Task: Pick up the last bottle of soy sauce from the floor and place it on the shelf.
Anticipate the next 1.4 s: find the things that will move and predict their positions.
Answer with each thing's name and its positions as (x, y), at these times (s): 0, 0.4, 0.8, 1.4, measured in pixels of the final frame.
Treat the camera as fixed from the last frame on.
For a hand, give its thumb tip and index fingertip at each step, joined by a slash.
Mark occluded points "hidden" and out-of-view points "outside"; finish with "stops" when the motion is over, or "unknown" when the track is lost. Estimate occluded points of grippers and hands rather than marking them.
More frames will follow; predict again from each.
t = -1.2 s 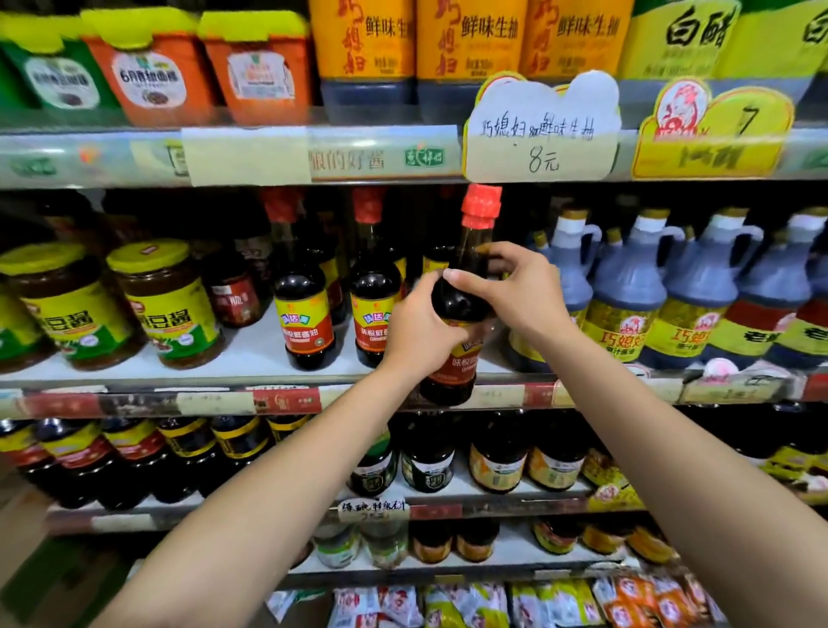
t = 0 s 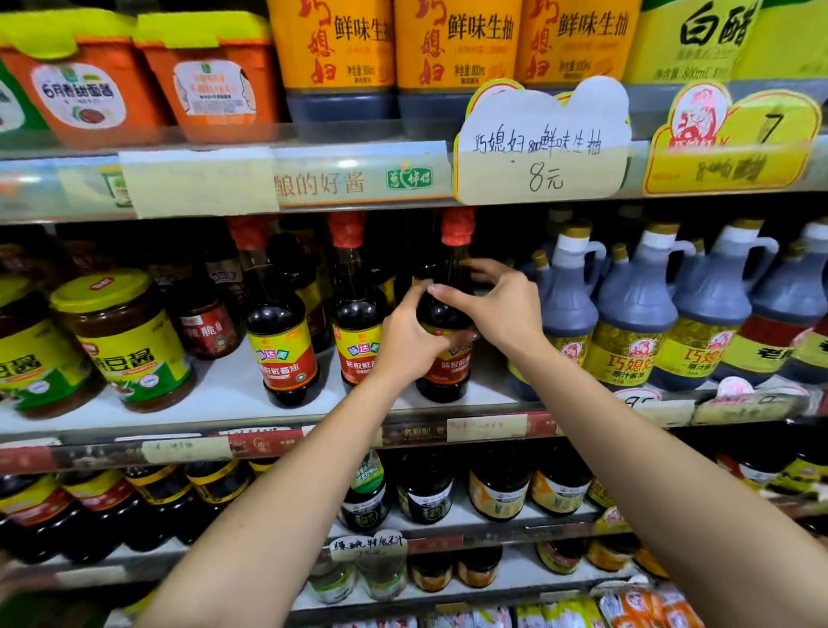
left hand: (475, 330)/(439, 285) (469, 341)/(422, 283) (456, 391)/(421, 331) (461, 390)/(412, 319)
right hand: (431, 284)/(456, 262) (439, 292)/(452, 271) (468, 333)/(455, 329) (459, 335)/(450, 333)

